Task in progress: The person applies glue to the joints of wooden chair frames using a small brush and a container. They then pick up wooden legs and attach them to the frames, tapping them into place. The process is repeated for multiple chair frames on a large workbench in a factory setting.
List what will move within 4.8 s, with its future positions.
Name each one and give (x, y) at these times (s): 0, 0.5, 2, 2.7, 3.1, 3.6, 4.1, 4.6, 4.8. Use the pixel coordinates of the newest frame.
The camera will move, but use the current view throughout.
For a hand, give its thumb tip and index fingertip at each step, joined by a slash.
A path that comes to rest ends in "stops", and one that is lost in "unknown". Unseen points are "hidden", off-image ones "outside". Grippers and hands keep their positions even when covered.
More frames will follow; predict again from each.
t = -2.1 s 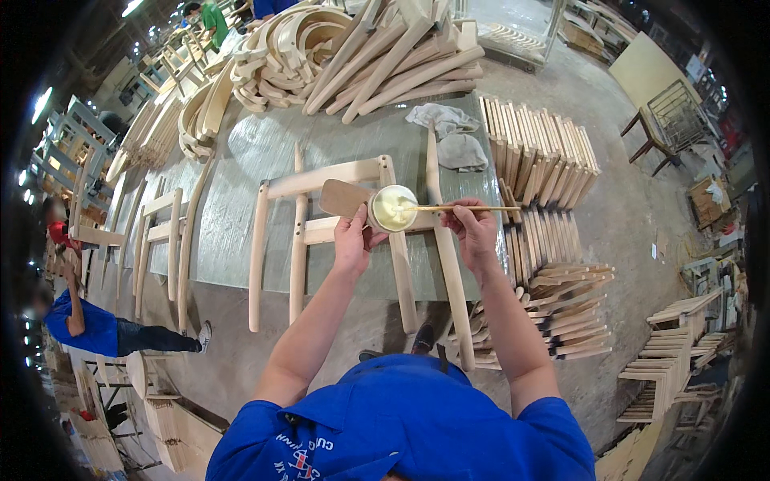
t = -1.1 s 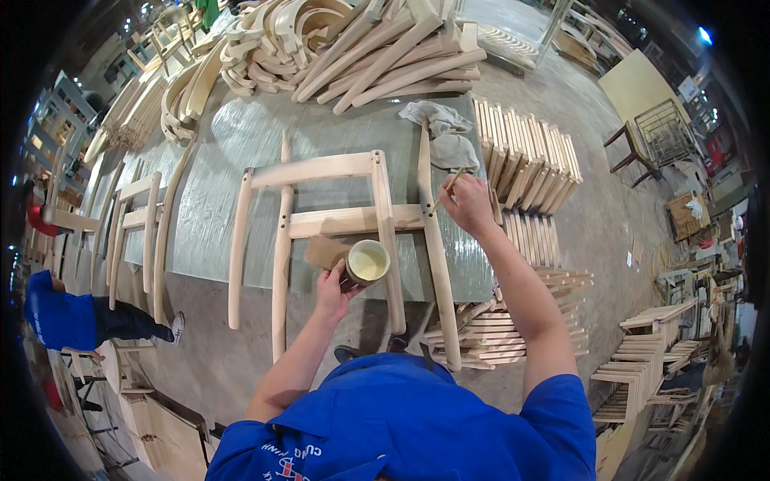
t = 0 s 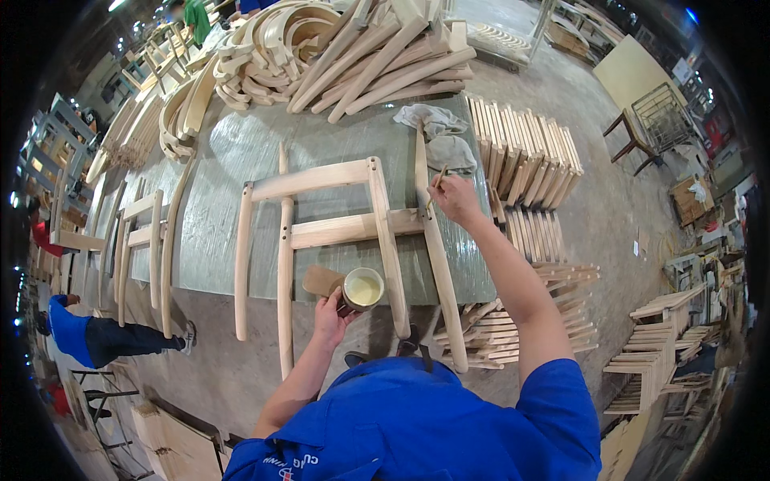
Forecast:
glue cup with cardboard tab: (362, 289) (360, 289) (456, 174) stops
thin glue brush: (436, 189) (437, 182) (478, 210) stops
stacked pair of wooden chair frames: (340, 213) (340, 213) (340, 213) (332, 221) (277, 221) (230, 224) (247, 219) (241, 226) (220, 234)
left hand: (337, 289)/(342, 289) (333, 292)/(339, 289) (438, 158)/(437, 165) (244, 308)/(223, 297) (213, 310)/(201, 301) (181, 311)/(167, 302) (183, 298)/(172, 289) (284, 309)/(281, 295) (272, 340)/(267, 340)
right hand: (429, 190)/(433, 191) (429, 189)/(435, 190) (495, 237)/(490, 232) (441, 303)/(454, 272) (378, 295)/(389, 265) (291, 292)/(299, 267) (471, 363)/(488, 358) (493, 361)/(498, 360) (487, 367)/(489, 366)

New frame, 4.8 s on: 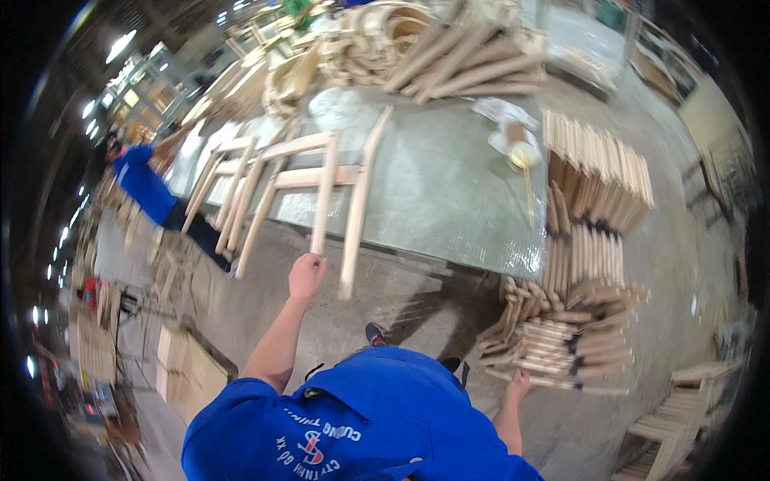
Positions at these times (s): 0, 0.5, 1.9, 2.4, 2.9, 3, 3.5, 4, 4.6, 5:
stacked pair of wooden chair frames: (229, 165) (229, 165) (213, 175) stops
left hand: (324, 263)/(319, 263) (245, 245)/(242, 247) (229, 232)/(223, 232) (255, 237)/(248, 231) (249, 240)/(244, 237) (241, 238)/(232, 231) (247, 234)/(242, 218) (244, 231)/(239, 215) (278, 242)/(273, 225) (227, 465)/(168, 467)
right hand: (518, 367)/(521, 368) (492, 371)/(492, 376) (413, 359)/(413, 359) (392, 302)/(401, 301) (341, 278)/(361, 259) (337, 279)/(358, 261) (340, 281)/(361, 256) (330, 275)/(350, 247) (403, 343)/(414, 336) (492, 384)/(515, 381)

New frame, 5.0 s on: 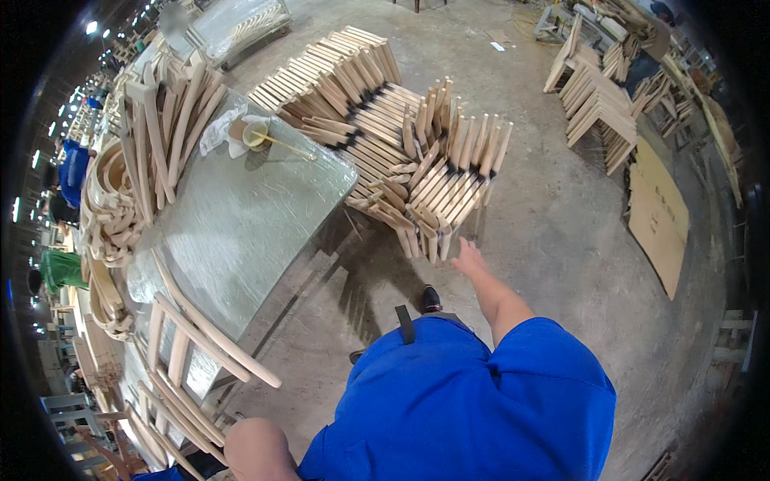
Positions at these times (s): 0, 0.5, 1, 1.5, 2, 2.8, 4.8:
H-shaped wooden chair back frame: (478, 192) (483, 183) (577, 183) (510, 210) (218, 316) (229, 246) (227, 248)
right hand: (449, 263)/(457, 240) (448, 213)/(455, 210) (618, 132)/(613, 132) unknown

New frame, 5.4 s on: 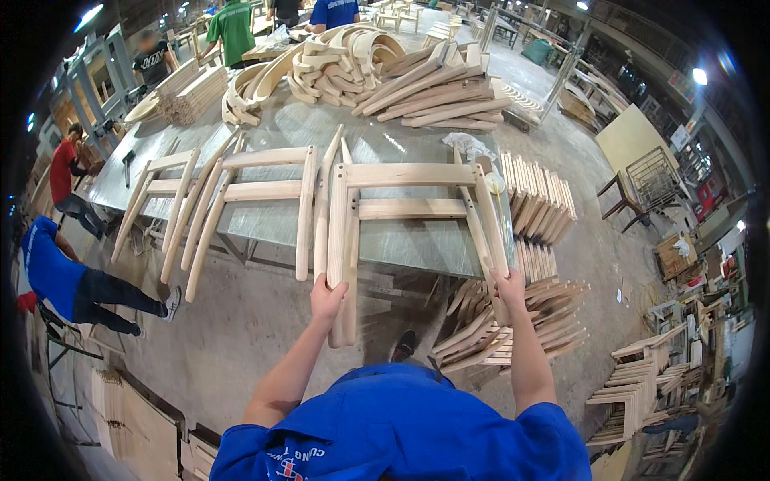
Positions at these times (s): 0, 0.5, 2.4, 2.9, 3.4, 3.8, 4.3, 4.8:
U-shaped wooden chair leg frame: (410, 176) (401, 173) (391, 172) (397, 168) (401, 171) (405, 171) (419, 165) (419, 165)
left hand: (343, 282)/(335, 276) (350, 249)/(342, 231) (364, 246)/(358, 221) (354, 225)/(353, 219) (343, 213)/(341, 214) (343, 215)/(340, 218) (365, 284)/(359, 283) (467, 168)/(463, 164)
right hand: (492, 267)/(498, 270) (474, 251)/(484, 240) (354, 201)/(356, 198) (411, 307)/(409, 304) (424, 287)/(416, 280) (442, 272)/(434, 266) (493, 245)/(493, 241) (490, 232)/(492, 223)

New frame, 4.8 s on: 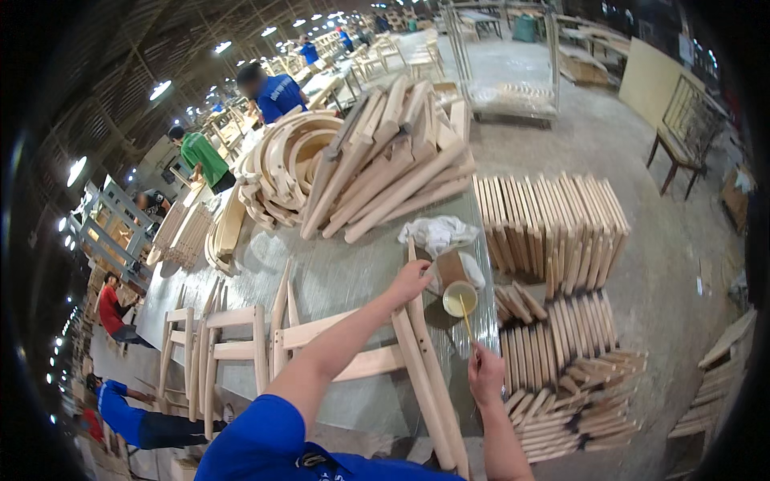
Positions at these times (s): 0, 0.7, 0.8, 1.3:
glue cup with cardboard tab: (460, 299) (472, 312) (457, 307) (275, 380)
thin glue brush: (469, 331) (569, 361) (573, 365) (279, 388)
left hand: (433, 275)/(432, 266) (471, 283)/(470, 285) (450, 280)/(456, 282) (267, 354)/(294, 347)
right hand: (474, 361)/(475, 349) (580, 371)/(572, 363) (596, 369)/(586, 360) (288, 381)/(290, 377)

